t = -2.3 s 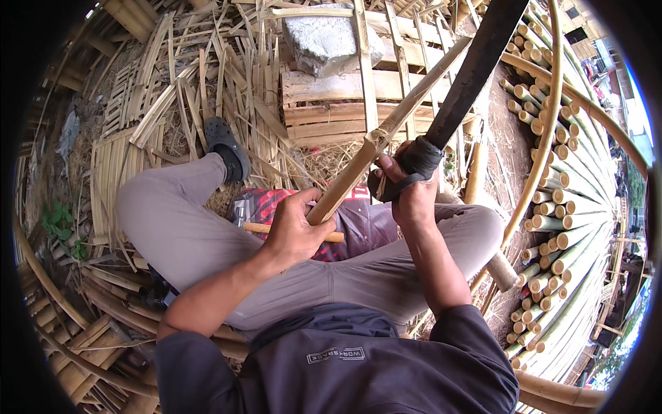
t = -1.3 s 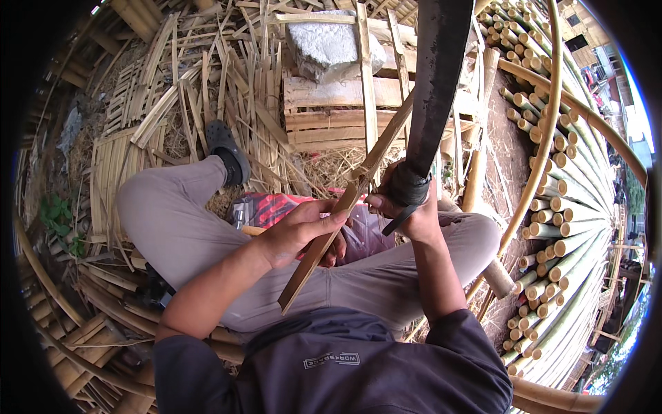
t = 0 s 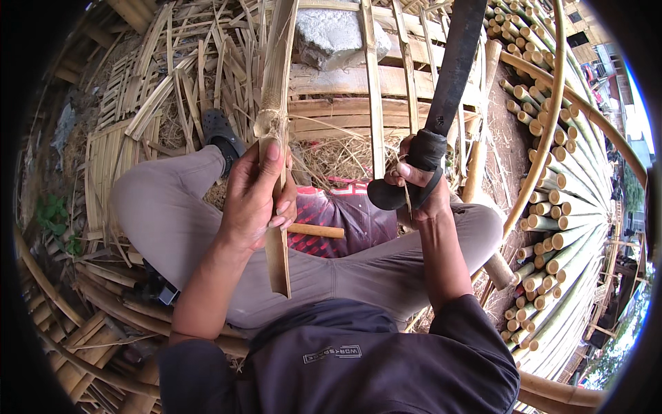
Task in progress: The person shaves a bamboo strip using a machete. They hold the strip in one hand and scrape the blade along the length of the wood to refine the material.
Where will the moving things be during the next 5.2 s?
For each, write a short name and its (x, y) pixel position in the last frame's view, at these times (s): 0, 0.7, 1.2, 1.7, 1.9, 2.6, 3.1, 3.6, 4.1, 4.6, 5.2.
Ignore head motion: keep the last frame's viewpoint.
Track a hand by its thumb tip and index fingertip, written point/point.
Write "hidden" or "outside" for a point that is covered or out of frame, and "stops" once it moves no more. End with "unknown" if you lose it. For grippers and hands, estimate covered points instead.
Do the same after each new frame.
machete with black wrapped handle: (449, 91) (420, 82) (440, 83) (360, 51) (353, 38) (339, 21) (329, 24) stops
split bamboo strip with node: (272, 129) (252, 133) (283, 134) (207, 116) (216, 116) (222, 122) (245, 123) (263, 127) (276, 137) (191, 129) (254, 130)
left hand: (266, 141)/(286, 157) (252, 154)/(269, 169) (275, 171)/(292, 181) (226, 163)/(242, 159) (247, 173)/(248, 164) (253, 175)/(252, 167) (258, 167)/(270, 170) (253, 164)/(284, 172) (283, 170)/(292, 177) (222, 149)/(241, 167) (264, 165)/(271, 175)
right hand: (400, 168)/(407, 151) (378, 153)/(386, 127) (391, 153)/(398, 151) (367, 117)/(392, 108) (354, 90)/(381, 86) (336, 62)/(364, 52) (276, 118)/(290, 152) (289, 138)/(299, 169) (305, 145)/(310, 181) (394, 98)/(390, 101) (329, 124)/(344, 107)

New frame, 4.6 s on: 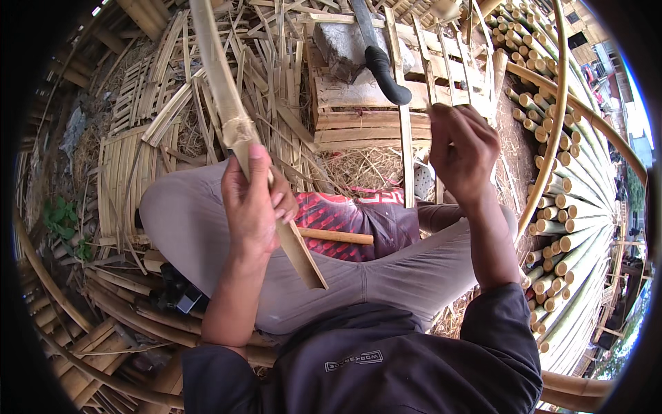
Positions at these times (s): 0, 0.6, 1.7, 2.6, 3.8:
split bamboo strip with node: (240, 135) (302, 139) (327, 145) (330, 151) (291, 139)
left hand: (274, 156)/(290, 174) (315, 172)/(318, 182) (344, 193)/(326, 192) (343, 197)/(338, 204) (317, 187)/(309, 187)
right hand: (431, 114)/(428, 116) (367, 135)/(377, 119) (363, 107)/(350, 94) (382, 83)/(384, 71) (382, 85)/(400, 61)

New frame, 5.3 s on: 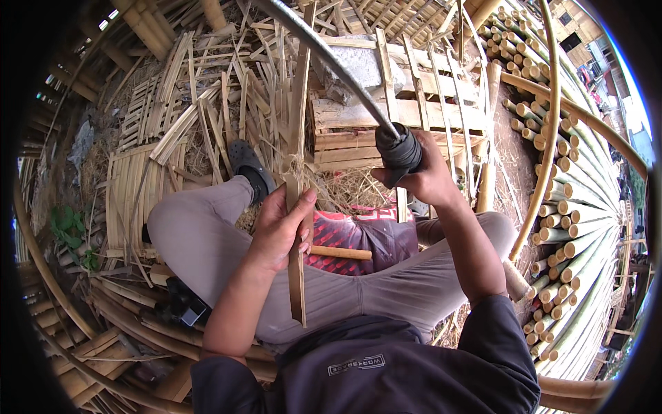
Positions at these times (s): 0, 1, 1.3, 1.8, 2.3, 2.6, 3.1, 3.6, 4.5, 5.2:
machete with black wrapped handle: (346, 78) (284, 191) (283, 196) (283, 177) (287, 186) (286, 186) (301, 170) (302, 166) (330, 130) (329, 131)
split bamboo strip with node: (296, 160) (335, 168) (339, 168) (340, 165) (343, 174) (342, 174) (342, 166) (335, 193) (343, 189) (351, 193)
left hand: (312, 191)/(310, 199) (344, 227)/(345, 220) (349, 224)/(347, 216) (348, 224)/(352, 221) (351, 230)/(353, 220) (349, 227)/(350, 221) (350, 225)/(344, 215) (342, 228)/(341, 218) (340, 234)/(341, 227) (343, 244)/(345, 230)
right hand: (372, 171)/(384, 156) (373, 219)/(370, 192) (376, 224)/(373, 195) (380, 217)/(380, 192) (379, 219)/(377, 193) (378, 220)/(377, 195) (383, 211)/(381, 188) (384, 203)/(387, 179) (399, 190)/(403, 169) (409, 182)/(417, 160)

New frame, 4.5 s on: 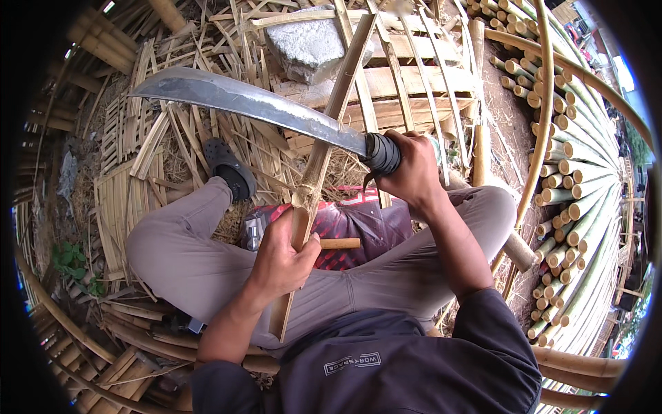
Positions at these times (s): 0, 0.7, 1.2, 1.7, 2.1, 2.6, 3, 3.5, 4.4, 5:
machete with black wrapped handle: (290, 116) (287, 118) (382, 44) (410, 35) (378, 39) (553, 94) (352, 58) (264, 178) (268, 162) (296, 103)
split bamboo strip with node: (311, 181) (319, 185) (333, 191) (346, 203) (352, 204) (326, 176) (320, 175) (315, 161) (315, 195) (328, 192)
left hand: (315, 232)/(315, 224) (318, 244)/(318, 228) (321, 253)/(327, 227) (331, 260)/(340, 234) (331, 266)/(337, 247) (335, 236)/(322, 219) (323, 222)/(317, 215) (318, 214)/(318, 211) (324, 223)/(322, 225) (328, 249)/(325, 222)
right hand: (379, 171)/(381, 146) (389, 160)/(394, 135) (420, 128)/(428, 112) (444, 115)/(453, 102) (449, 128)/(455, 108) (509, 121)/(508, 122) (407, 142)/(416, 135) (370, 205)/(365, 174) (371, 194)/(371, 170) (383, 174)/(386, 151)

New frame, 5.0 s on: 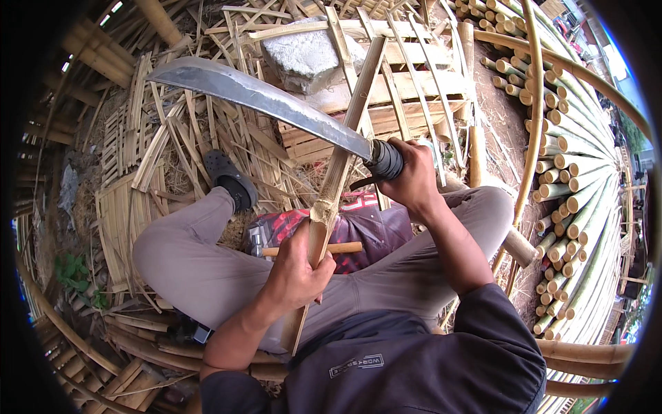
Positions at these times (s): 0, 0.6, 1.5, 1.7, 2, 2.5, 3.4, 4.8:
machete with black wrapped handle: (295, 114) (290, 148) (323, 103) (344, 80) (323, 112) (483, 67) (521, 94) (362, 130)
split bamboo strip with node: (328, 199) (332, 205) (333, 198) (333, 193) (344, 198) (380, 221) (376, 212) (332, 178)
left hand: (330, 253)/(326, 228) (325, 253)/(324, 225) (316, 248)/(306, 209) (318, 255)/(309, 219) (322, 257)/(313, 218) (340, 280)/(335, 241) (356, 264)/(347, 237) (311, 244)/(312, 215)
right hand: (380, 179)/(382, 157) (385, 182)/(384, 156) (403, 158)/(408, 138) (412, 149)/(417, 128) (420, 152)/(429, 139) (500, 135)/(505, 129) (505, 162)/(513, 167) (436, 205)/(450, 190)

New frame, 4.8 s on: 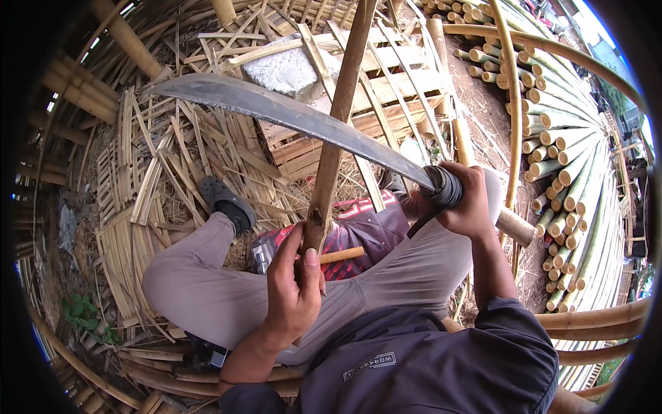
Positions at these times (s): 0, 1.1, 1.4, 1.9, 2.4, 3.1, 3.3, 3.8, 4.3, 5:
machete with black wrapped handle: (346, 138) (432, 75) (371, 111) (481, 51) (557, 66) (566, 107) (550, 100) (483, 84) (408, 104) (507, 94)
split bamboo strip with node: (325, 186) (359, 198) (350, 192) (378, 187) (390, 172) (382, 163) (388, 172) (378, 188) (367, 193) (360, 167)
left hand: (314, 251)/(311, 224) (333, 261)/(343, 243) (345, 263)/(330, 229) (352, 274)/(329, 235) (327, 251)/(316, 215) (296, 241)/(292, 205) (301, 243)/(299, 208) (307, 248)/(310, 212) (309, 245)/(317, 203) (302, 232)/(301, 189)
right hand: (427, 198)/(437, 181) (446, 181)/(452, 164) (454, 183)/(466, 164) (492, 146)/(506, 132) (551, 140)/(545, 136) (553, 191)/(540, 179) (543, 188)/(530, 176) (497, 196)/(493, 196) (448, 211)/(438, 186) (478, 178)/(485, 160)

